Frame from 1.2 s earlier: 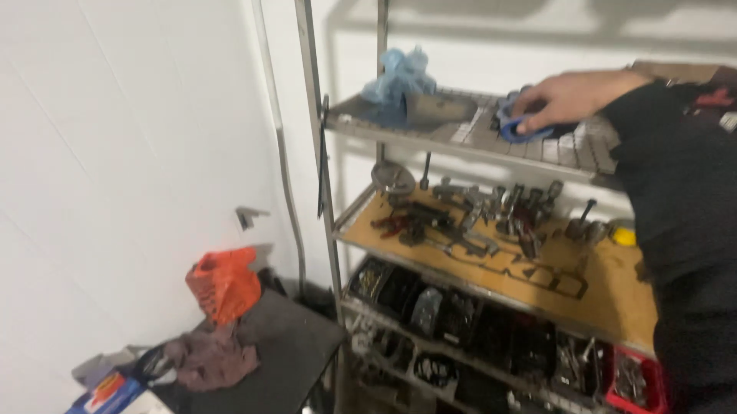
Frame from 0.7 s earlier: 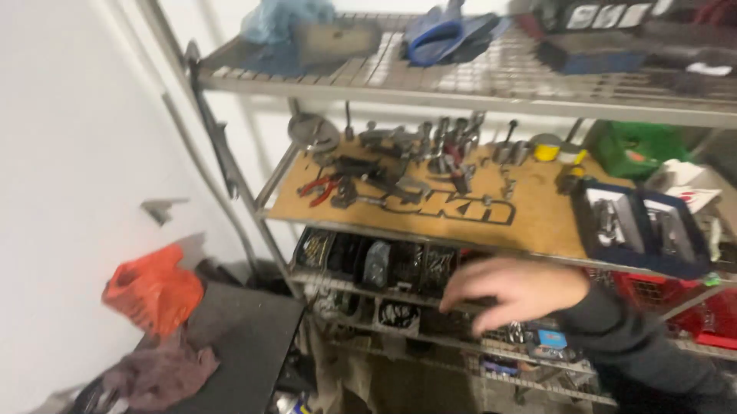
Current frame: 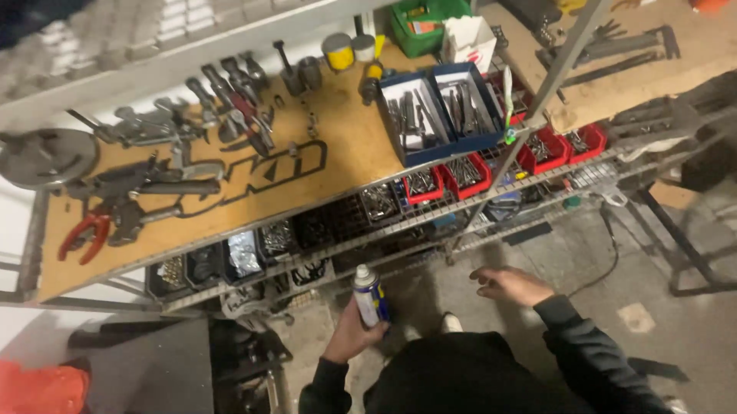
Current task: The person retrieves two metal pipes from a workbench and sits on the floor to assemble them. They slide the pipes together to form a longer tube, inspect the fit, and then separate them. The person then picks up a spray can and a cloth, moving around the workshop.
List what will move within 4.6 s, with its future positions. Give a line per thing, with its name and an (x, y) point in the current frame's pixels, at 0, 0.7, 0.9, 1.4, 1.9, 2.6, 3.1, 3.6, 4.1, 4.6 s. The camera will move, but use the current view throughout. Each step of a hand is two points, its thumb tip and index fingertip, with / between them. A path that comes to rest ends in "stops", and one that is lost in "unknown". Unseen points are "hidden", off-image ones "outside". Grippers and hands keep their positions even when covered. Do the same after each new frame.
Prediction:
blue and white spray can: (370, 298) (461, 263) (503, 253) (533, 239) (580, 214) outside outside outside outside outside
dirty grey-brown cloth: hidden (488, 247) (530, 248) (568, 255) (608, 235) outside outside outside outside outside
left hand: (383, 325)/(371, 292) (480, 290)/(453, 258) (512, 279)/(491, 238) (533, 267)/(539, 229) (584, 237)/(586, 211) outside outside outside outside outside
right hand: (481, 294)/(473, 278) (514, 267)/(500, 256) (530, 263)/(521, 249) (585, 271)/(586, 238) (634, 269)/(633, 254) outside outside outside outside outside

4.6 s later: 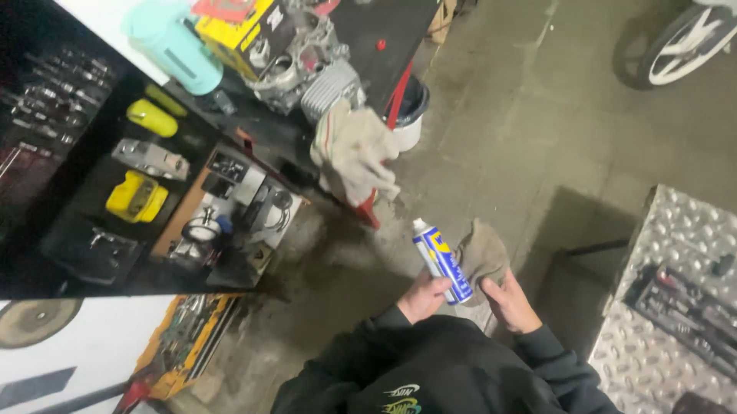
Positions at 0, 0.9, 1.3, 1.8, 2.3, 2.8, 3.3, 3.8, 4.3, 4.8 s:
blue and white spray can: (442, 262) outside outside outside outside outside outside outside outside outside
dirty grey-brown cloth: (483, 258) outside outside outside outside outside outside outside outside outside
left hand: (444, 277)/(448, 247) outside outside outside outside outside outside outside outside outside
right hand: (481, 281)/(482, 249) outside outside outside outside outside outside outside outside outside

